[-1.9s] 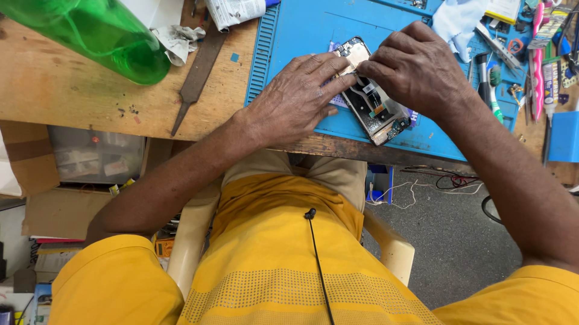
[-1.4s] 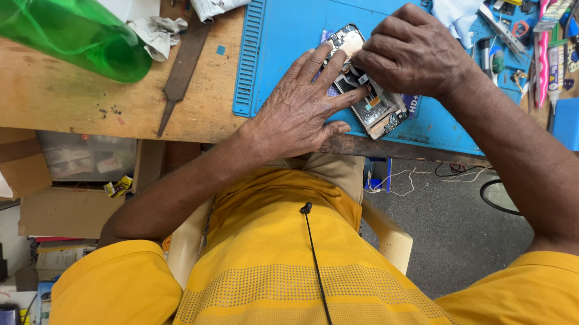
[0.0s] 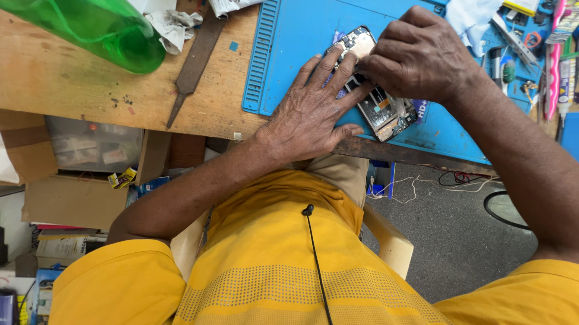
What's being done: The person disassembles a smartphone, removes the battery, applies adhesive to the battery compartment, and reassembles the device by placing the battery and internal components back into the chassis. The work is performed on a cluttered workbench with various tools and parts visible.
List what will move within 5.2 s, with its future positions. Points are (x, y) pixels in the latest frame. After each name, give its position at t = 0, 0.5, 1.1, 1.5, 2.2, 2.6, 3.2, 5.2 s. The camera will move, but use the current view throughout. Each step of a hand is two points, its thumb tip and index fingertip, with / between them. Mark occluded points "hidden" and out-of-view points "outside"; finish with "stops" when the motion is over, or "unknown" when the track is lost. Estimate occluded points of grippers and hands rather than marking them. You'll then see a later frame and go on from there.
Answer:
opened smartphone chassis: (375, 84) (372, 81) (368, 81) (369, 81) (374, 75) (378, 68) (373, 71) (373, 71)
white phone battery with yellow edges: (522, 5) (522, 5) (522, 5) (522, 5) hidden hidden hidden (494, 38)
flat purple printed package: (418, 107) (418, 107) (418, 107) (418, 107) (418, 107) (395, 79) (387, 79) (382, 79)
left hand: (360, 131)/(370, 83) (359, 129)/(365, 77) (343, 114)/(355, 65) (336, 94)/(356, 59) (344, 81)/(356, 55) (356, 82)/(358, 80) (348, 98)/(362, 93) (353, 108)/(373, 96)
right hand: (369, 68)/(369, 57) (364, 126)/(378, 88) (345, 122)/(371, 75) (347, 114)/(374, 76) (360, 111)/(351, 85) (382, 108)/(383, 83) (427, 83)/(432, 68) (490, 37)/(495, 24)

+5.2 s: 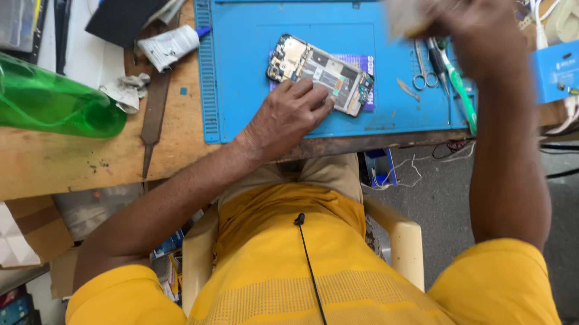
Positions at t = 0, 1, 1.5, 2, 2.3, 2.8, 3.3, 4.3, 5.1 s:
white phone battery with yellow edges: (409, 16) (396, 47) (396, 47) (396, 47) (397, 53) (400, 54) (406, 30) (327, 83) (325, 84)
left hand: (314, 112)/(328, 96) (319, 113)/(331, 99) (319, 114)/(331, 98) (315, 113)/(330, 99) (314, 114)/(325, 103) (336, 158)/(329, 103) (338, 162)/(329, 104) (312, 123)/(312, 78) (291, 88)/(309, 55)
right hand: (410, 15)/(412, 2) (377, 102)/(358, 99) (370, 101)/(355, 87) (405, 48)/(411, 30) (393, 73)/(417, 21) (398, 70)/(421, 20) (424, 28)/(430, 13) (348, 73)/(344, 54) (342, 79)/(337, 58)

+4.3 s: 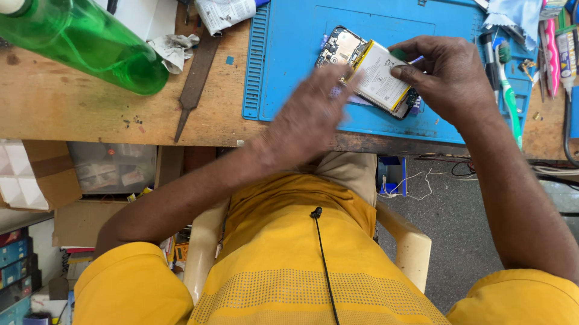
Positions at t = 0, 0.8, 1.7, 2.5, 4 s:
white phone battery with yellow edges: (382, 77) (380, 77) (381, 82) (384, 69) (364, 70)
left hand: (346, 117)/(356, 71) (332, 78)/(359, 46) (355, 98)/(373, 50) (358, 82)/(365, 41) (334, 82)/(343, 47)
right hand: (394, 72)/(393, 51) (387, 78)/(387, 54) (381, 108)/(395, 77) (368, 129)/(382, 90) (365, 73)/(358, 55)

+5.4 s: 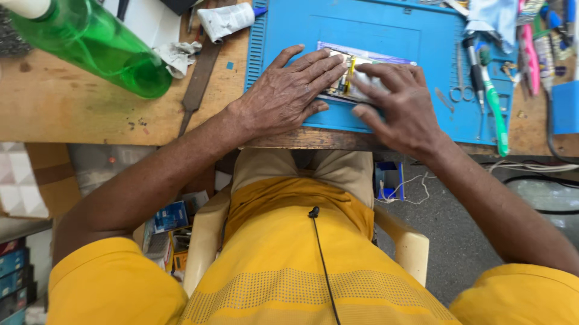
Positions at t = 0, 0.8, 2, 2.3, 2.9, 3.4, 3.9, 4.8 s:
white adhesive tube: (226, 20) (226, 20) (226, 20) (269, 70) (341, 155) (348, 157) (414, 76) (393, 68)
small blue tube cap: (260, 11) (260, 11) (260, 11) (260, 11) (308, 157) (311, 145) (274, 46) (274, 46)
left hand: (326, 109)/(341, 66) (352, 111)/(362, 61) (324, 72)/(337, 47) (234, 22)/outside (322, 171)/(322, 145) (316, 155)/(301, 143) (294, 63)/(288, 36) (340, 110)/(351, 56)
right hand: (358, 103)/(359, 77) (366, 122)/(378, 74) (449, 100)/(459, 88) (454, 100)/(473, 81) (343, 163)/(336, 150) (350, 170)/(352, 149) (406, 85)/(415, 73) (384, 72)/(392, 65)

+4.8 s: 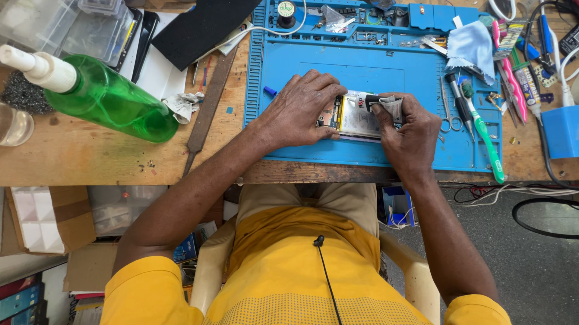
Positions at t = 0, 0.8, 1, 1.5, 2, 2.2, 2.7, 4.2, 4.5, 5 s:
white adhesive tube: (380, 105) (386, 104) (387, 104) (391, 105) (401, 107) (406, 108) (416, 110) (441, 101) (445, 101) (480, 102)
left hand: (336, 143)/(342, 94) (335, 141)/(343, 94) (334, 141)/(342, 94) (334, 142)/(340, 94) (333, 143)/(340, 94) (332, 142)/(340, 94) (330, 142)/(341, 93) (340, 142)/(370, 96) (343, 140)/(374, 94) (347, 140)/(372, 99)
right hand: (374, 107)/(382, 100) (382, 106)/(390, 100) (384, 106)/(391, 102) (387, 107)/(394, 103) (395, 107)/(403, 103) (399, 109)/(407, 104) (409, 111)/(417, 107) (441, 99)/(438, 97) (448, 102)/(443, 97) (489, 112)/(474, 96)

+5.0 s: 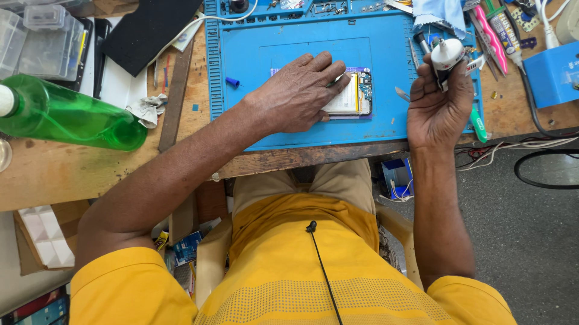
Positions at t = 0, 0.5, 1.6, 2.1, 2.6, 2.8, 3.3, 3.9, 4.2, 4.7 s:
white adhesive tube: (450, 60) (446, 60) (369, 88) (367, 86) (369, 86) (385, 86) (442, 74) (435, 69) (450, 69) (449, 67)
left hand: (326, 120)/(345, 73) (315, 115)/(326, 45) (318, 118)/(332, 76) (319, 118)/(333, 77) (319, 117)/(333, 78) (320, 118)/(334, 80) (318, 116)/(331, 83) (311, 104)/(333, 85) (307, 107)/(331, 88) (306, 111)/(329, 88)
right hand: (467, 69)/(450, 54) (467, 67)/(451, 53) (364, 89)/(372, 83) (363, 87)/(369, 83) (364, 87)/(371, 81) (381, 84)/(388, 83) (459, 76)/(447, 67) (453, 76)/(448, 62) (448, 79)/(464, 60) (438, 77)/(451, 61)

